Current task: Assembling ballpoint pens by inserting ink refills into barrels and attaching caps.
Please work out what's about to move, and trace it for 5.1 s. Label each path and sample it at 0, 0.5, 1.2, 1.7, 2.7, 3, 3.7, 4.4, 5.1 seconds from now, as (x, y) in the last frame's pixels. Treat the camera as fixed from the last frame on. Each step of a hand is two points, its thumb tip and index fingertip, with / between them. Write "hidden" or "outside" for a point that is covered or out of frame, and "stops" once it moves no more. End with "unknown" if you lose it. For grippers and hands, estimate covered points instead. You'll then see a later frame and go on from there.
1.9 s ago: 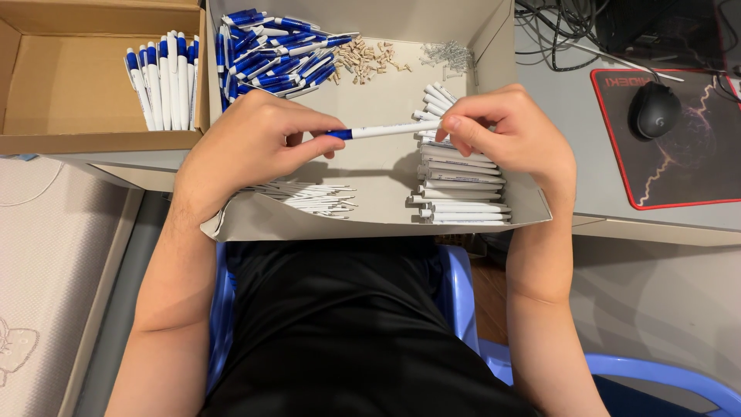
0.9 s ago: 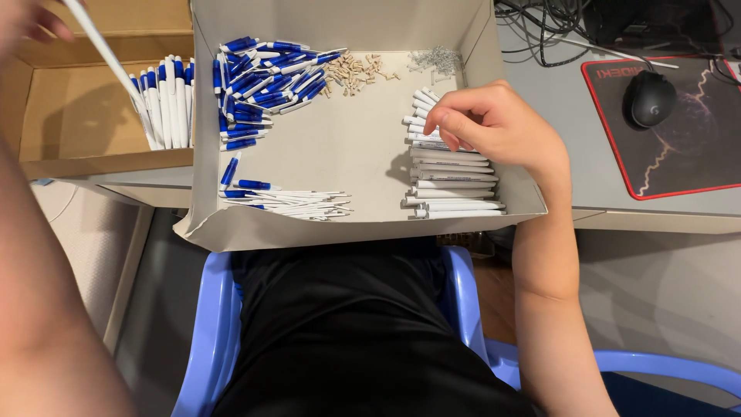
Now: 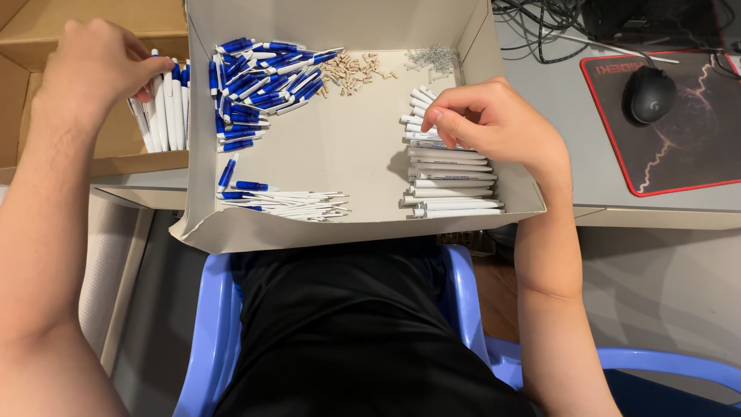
thin white ink refill: hidden hidden hidden (300, 201) (286, 178) (306, 157) (346, 113) stops
left hand: (170, 60)/(155, 73) (153, 50)/(130, 52) (317, 207)/(310, 198) (321, 194)/(312, 200) (329, 162)/(320, 171) (337, 111)/(335, 111) (334, 116)/(332, 119) stops
right hand: (433, 115)/(430, 139) (431, 115)/(430, 141) (445, 82)/(444, 88) (439, 84)/(442, 91) (434, 73)/(442, 83) (418, 83)/(415, 78) (386, 125)/(390, 123) (383, 122)/(386, 122) (383, 120)/(386, 120)

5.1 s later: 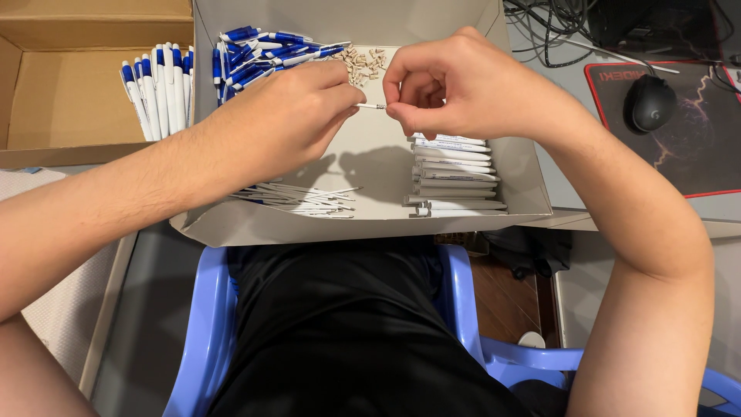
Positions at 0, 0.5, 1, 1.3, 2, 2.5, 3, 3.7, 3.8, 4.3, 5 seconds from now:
thin white ink refill: (361, 105) (365, 106) (368, 99) (343, 93) (345, 99) (345, 86) (364, 98) hidden hidden hidden hidden
small metal spring: (381, 107) (379, 107) (377, 100) (361, 93) (366, 102) (367, 86) hidden hidden hidden hidden hidden
white pen barrel: hidden hidden hidden (457, 100) (461, 104) (435, 85) (416, 107) (383, 107) (380, 111) (375, 134) (376, 135)
left hand: (348, 107)/(345, 113) (357, 111)/(346, 112) (362, 108)/(347, 113) (346, 105)/(355, 83) (329, 102)/(343, 102) (337, 84)/(334, 84) (345, 100)/(343, 99) (281, 55)/(282, 38) (266, 66)/(272, 56) (251, 89)/(257, 96) (257, 80)/(255, 93)
right hand: (395, 114)/(399, 115) (388, 118)/(394, 121) (383, 93)/(386, 90) (434, 75)/(440, 83) (446, 84)/(452, 88) (433, 82)/(418, 78) (407, 107)/(396, 104) (387, 102)/(389, 87) (383, 107)/(384, 95) (379, 132)/(382, 122) (379, 133)/(382, 123)

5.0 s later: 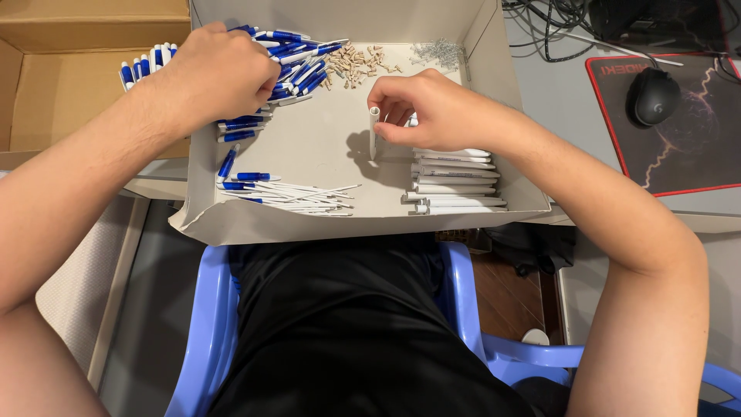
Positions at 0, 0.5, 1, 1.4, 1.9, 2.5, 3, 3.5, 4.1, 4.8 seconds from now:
white pen barrel: (373, 133) (372, 133) (365, 138) (362, 142) (360, 142) (358, 141) (363, 135) (366, 137) stops
blue pen cap with white clip: (273, 89) (310, 121) (334, 142) (328, 145) (323, 151) (325, 155) (327, 157) (329, 157) hidden hidden
small beige click piece: hidden hidden hidden hidden hidden (371, 109) (384, 109) (385, 111) (390, 99) (380, 120)
left hand: (255, 80)/(253, 93) (336, 97)/(332, 93) (345, 153)/(374, 128) (341, 153)/(368, 130) (335, 158)/(371, 128) (336, 162)/(376, 124) (335, 164)/(379, 121) (336, 164)/(372, 123) (331, 155)/(369, 120) (332, 154)/(371, 120)
right hand: (377, 131)/(380, 122) (376, 128)/(376, 117) (377, 141)/(372, 130) (403, 49)/(403, 54) (408, 56)/(411, 61) (375, 108)/(371, 108) (389, 110)/(385, 111) (389, 111)/(385, 114) (398, 100)/(391, 103) (390, 113)/(377, 119)

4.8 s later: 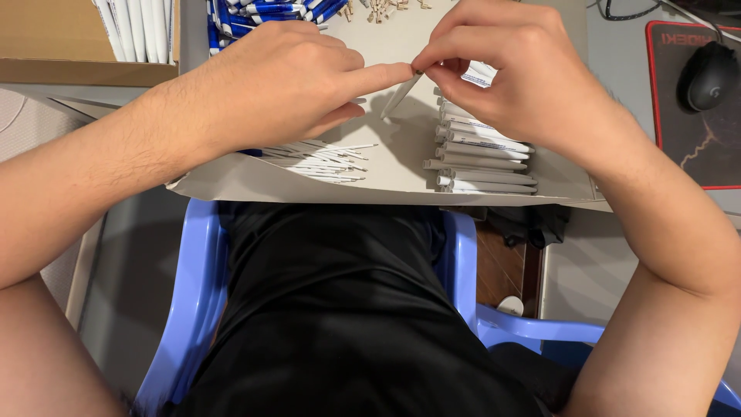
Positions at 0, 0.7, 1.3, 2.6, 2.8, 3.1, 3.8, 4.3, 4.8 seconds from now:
right hand: (433, 62)/(417, 69) (426, 60)/(423, 70) (423, 55)/(416, 62) (422, 52)/(425, 59) stops

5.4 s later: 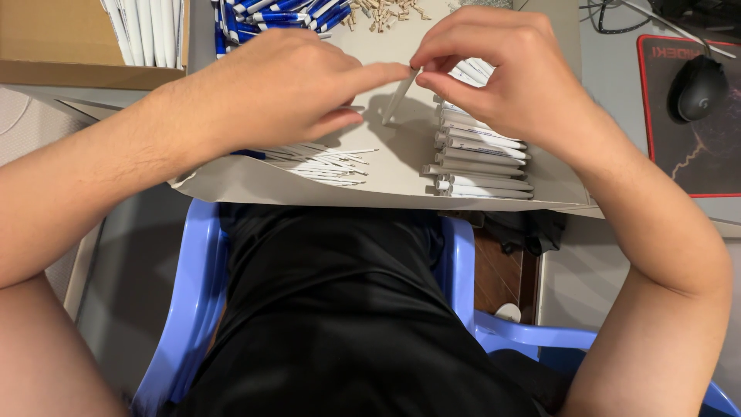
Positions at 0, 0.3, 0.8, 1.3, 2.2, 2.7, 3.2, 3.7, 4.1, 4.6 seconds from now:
white pen barrel: (399, 96) (400, 92) (455, 40) (457, 78) (479, 121) (465, 107) (448, 26) (433, 52) (424, 57) (424, 71)
blue pen cap with white clip: hidden (346, 67) (341, 39) (374, 58) (401, 90) (389, 80) (360, 14) (346, 47) (341, 44) (341, 64)
small beige click piece: (433, 51) (440, 41) (452, 21) (432, 64) hidden hidden hidden hidden hidden hidden
left hand: (354, 117)/(392, 75) (363, 83)/(358, 65) (369, 39)/(392, 40) (378, 66)/(401, 50) (409, 99)/(427, 97) (399, 93)/(426, 76) (385, 25)/(387, 29) (353, 57)/(399, 46) (347, 59)/(373, 37) (335, 81)/(360, 48)
right hand: (414, 73)/(417, 74) (417, 69)/(409, 62) (456, 31)/(425, 18) (441, 68)/(419, 59) (432, 103)/(393, 63) (411, 89)/(429, 28) (456, 57)/(454, 21) (482, 65)/(468, 64) (474, 67)/(466, 88) (477, 73)/(475, 102)

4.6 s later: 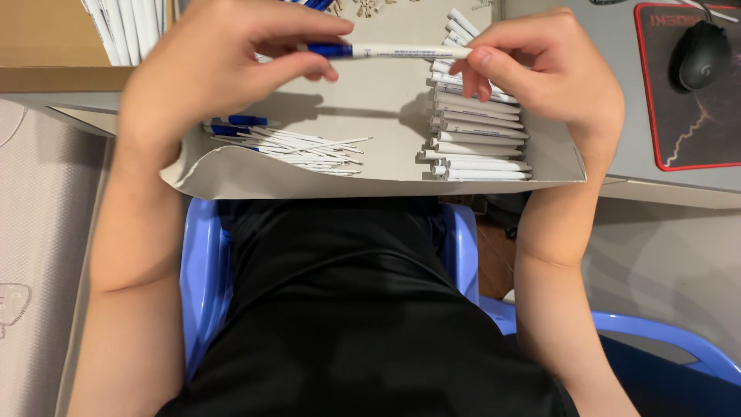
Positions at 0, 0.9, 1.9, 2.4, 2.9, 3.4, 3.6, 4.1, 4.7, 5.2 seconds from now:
white pen barrel: (415, 52) (418, 64) (424, 65) stops
blue pen cap with white clip: (329, 50) (341, 66) stops
left hand: (324, 68)/(348, 31) (337, 74)/(343, 75) stops
right hand: (469, 51)/(469, 82) (470, 51)/(471, 82) (462, 75)/(459, 62) (470, 58)/(467, 78) (466, 67)/(463, 77) (461, 78)/(461, 72) (465, 68)/(466, 85) (462, 77)/(462, 76) (460, 80)/(461, 73) (465, 76)/(458, 67)

